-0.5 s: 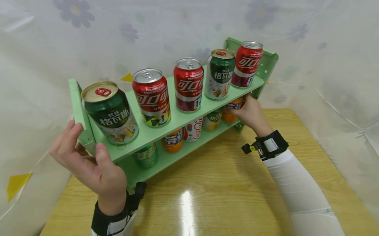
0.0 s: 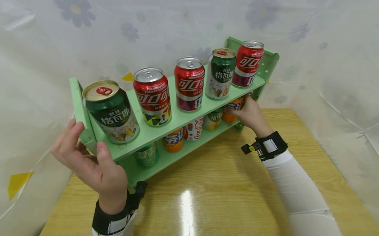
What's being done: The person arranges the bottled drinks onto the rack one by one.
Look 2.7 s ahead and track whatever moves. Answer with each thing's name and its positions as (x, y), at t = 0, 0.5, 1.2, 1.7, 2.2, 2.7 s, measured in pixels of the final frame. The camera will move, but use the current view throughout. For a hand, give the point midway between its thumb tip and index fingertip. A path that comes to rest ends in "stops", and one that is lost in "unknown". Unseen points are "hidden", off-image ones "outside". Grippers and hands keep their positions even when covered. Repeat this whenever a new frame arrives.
right hand: (233, 100) (235, 104) (236, 104) (236, 104) (237, 105) (244, 110)

